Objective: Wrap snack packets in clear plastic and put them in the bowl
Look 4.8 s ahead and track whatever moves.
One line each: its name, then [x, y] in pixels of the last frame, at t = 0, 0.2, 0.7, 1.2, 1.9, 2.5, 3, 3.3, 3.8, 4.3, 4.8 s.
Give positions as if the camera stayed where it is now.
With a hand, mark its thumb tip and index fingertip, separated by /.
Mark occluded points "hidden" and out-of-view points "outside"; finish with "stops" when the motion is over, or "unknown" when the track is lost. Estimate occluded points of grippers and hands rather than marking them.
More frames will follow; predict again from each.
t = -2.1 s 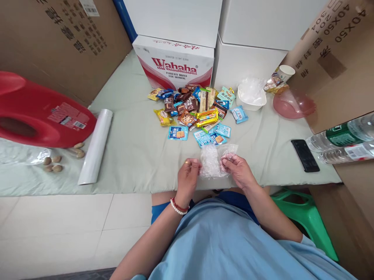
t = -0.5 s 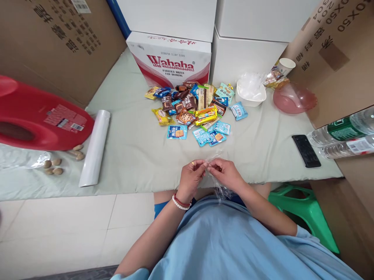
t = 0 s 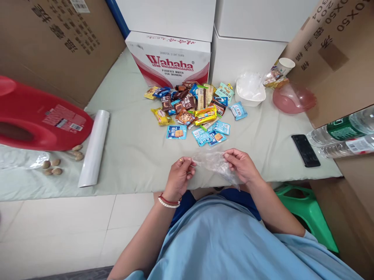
clear plastic sheet: [215, 166] [208, 161] [206, 159] [213, 161] [212, 164] [215, 162] [209, 163] [213, 163] [210, 165] [211, 164] [211, 174]
yellow snack packets: [205, 116] [205, 116] [205, 116] [205, 116] [205, 116] [205, 116] [205, 116] [205, 116] [205, 116] [203, 118] [205, 158]
left hand: [195, 158]/[191, 163] [183, 159]/[178, 164] [172, 162]/[169, 163] [201, 166]/[204, 163] [195, 170]/[196, 165] [195, 176]/[197, 174] [192, 172]/[186, 180] [203, 159]/[201, 147] [196, 159]/[192, 144] [197, 160]/[192, 144] [190, 156]/[191, 144]
right hand: [224, 155]/[223, 156] [233, 152]/[234, 153] [236, 153]/[235, 154] [233, 157]/[230, 158] [225, 146]/[224, 147] [229, 144]/[228, 145] [225, 145]/[224, 146] [231, 146]/[229, 144] [224, 168]/[219, 170] [209, 125]/[207, 116] [206, 164]/[207, 158]

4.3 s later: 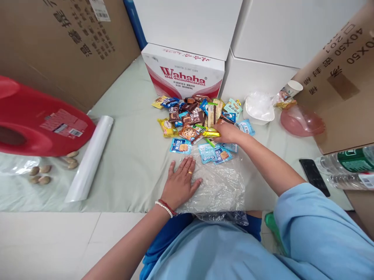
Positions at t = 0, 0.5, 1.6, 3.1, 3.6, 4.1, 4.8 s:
clear plastic sheet: [216, 185] [215, 196] [213, 196] [216, 173] [215, 172] [215, 172] [201, 175]
yellow snack packets: [210, 132] [210, 178] [204, 178] [217, 178] [217, 176] [217, 175] [204, 174]
left hand: [201, 179]/[198, 161] [195, 174]/[196, 161] [190, 173]/[194, 162] [197, 180]/[203, 172] [208, 180]/[211, 174] [209, 180]/[212, 174] [180, 166]/[178, 163]
right hand: [216, 140]/[214, 131] [211, 185]/[212, 178] [210, 186]/[202, 170] [229, 156]/[225, 154] [208, 150]/[207, 150] [205, 152]/[203, 153] [211, 182]/[198, 184]

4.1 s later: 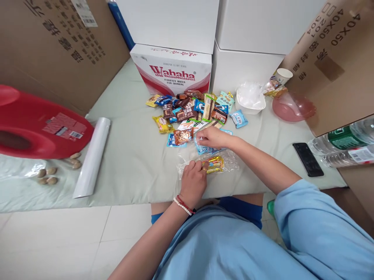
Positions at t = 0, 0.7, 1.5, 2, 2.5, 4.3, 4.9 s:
clear plastic sheet: [210, 161] [198, 164] [209, 162] [214, 164] [199, 159] [297, 102] [289, 104]
yellow snack packets: [213, 164] [200, 163] [206, 162] [209, 164] [199, 159] [297, 102] [289, 104]
left hand: [205, 169]/[208, 164] [176, 157]/[174, 155] [206, 170]/[207, 169] [212, 171]/[211, 165] [199, 174]/[207, 168] unknown
right hand: [199, 143]/[198, 145] [208, 171]/[195, 174] [217, 150]/[215, 152] [227, 158]/[222, 156] [203, 161]/[199, 159] [302, 92]/[304, 91] unknown

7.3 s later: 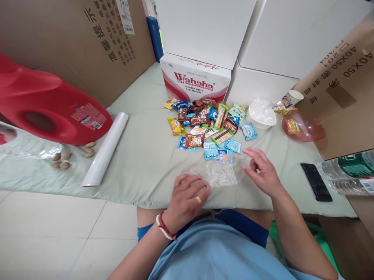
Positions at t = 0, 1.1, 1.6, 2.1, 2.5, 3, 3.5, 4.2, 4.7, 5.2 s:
clear plastic sheet: [215, 173] [210, 180] [213, 183] [221, 182] [218, 184] [211, 180] [211, 183] [220, 178] [218, 177] [217, 185]
left hand: [205, 192]/[214, 192] [184, 177]/[182, 181] [185, 181]/[183, 188] [204, 190]/[211, 186] [191, 169]/[189, 169] [196, 193]/[183, 175] [186, 179]/[184, 170] [186, 183]/[192, 174] [198, 171]/[195, 164] [196, 196]/[197, 166]
right hand: [241, 166]/[239, 152] [257, 200]/[247, 200] [237, 162]/[237, 164] [236, 158]/[236, 161] [239, 164]/[240, 166] [235, 156]/[235, 150] [235, 198]/[228, 198] [201, 205]/[194, 204] [210, 186]/[204, 185] [228, 138]/[223, 131]

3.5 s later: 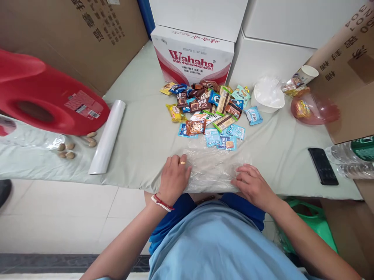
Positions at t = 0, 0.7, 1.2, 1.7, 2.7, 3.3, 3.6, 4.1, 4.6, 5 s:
clear plastic sheet: [213, 169] [223, 164] [221, 163] [220, 171] [213, 179] [211, 168] [210, 169] [210, 174] [210, 175] [206, 175]
green-edged wafer packet: [225, 122] [225, 122] [225, 122] [225, 119] [208, 166] stops
green-edged wafer packet: [224, 100] [224, 100] [224, 100] [224, 100] [224, 100] [224, 98] [234, 91] [206, 164] [207, 164] [211, 164]
left hand: [188, 165]/[186, 157] [189, 169]/[194, 161] [200, 158]/[197, 150] [199, 181]/[200, 152] [191, 185]/[187, 151] [187, 183]/[185, 152] [188, 186]/[186, 152] [188, 186]/[187, 152] [188, 185]/[187, 152] [173, 181]/[181, 161]
right hand: [238, 182]/[230, 183] [204, 190]/[197, 188] [212, 171]/[207, 171] [231, 123]/[225, 115] [216, 174]/[207, 158] [220, 98]/[229, 99] [224, 92]/[231, 85] [209, 173]/[200, 157] [210, 171]/[204, 157] [220, 205]/[213, 176]

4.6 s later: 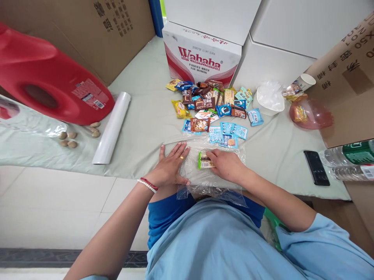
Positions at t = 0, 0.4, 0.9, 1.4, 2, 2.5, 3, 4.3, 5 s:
clear plastic sheet: [212, 171] [210, 170] [212, 162] [213, 157] [216, 158] [206, 158] [217, 160] [207, 158] [232, 160]
green-edged wafer packet: [209, 163] [209, 163] [209, 163] [209, 163] [216, 161] [210, 160] [212, 161] [205, 158] [231, 161]
green-edged wafer packet: [209, 160] [214, 160] [214, 160] [214, 160] [216, 158] [210, 158] [212, 159] [205, 155] [231, 159]
left hand: [190, 180]/[190, 148] [177, 175]/[185, 156] [180, 167]/[183, 169] [168, 154]/[170, 149] [210, 158]/[214, 154] [176, 149]/[180, 146] [203, 155]/[202, 157] [206, 157]/[203, 153] [246, 189]/[250, 187]
right hand: [212, 167]/[206, 153] [222, 199]/[217, 171] [239, 167]/[233, 167] [235, 139]/[232, 136] [217, 137]/[216, 138] [213, 168]/[202, 165] [211, 169]/[201, 166] [215, 154]/[213, 155] [247, 163]/[240, 165]

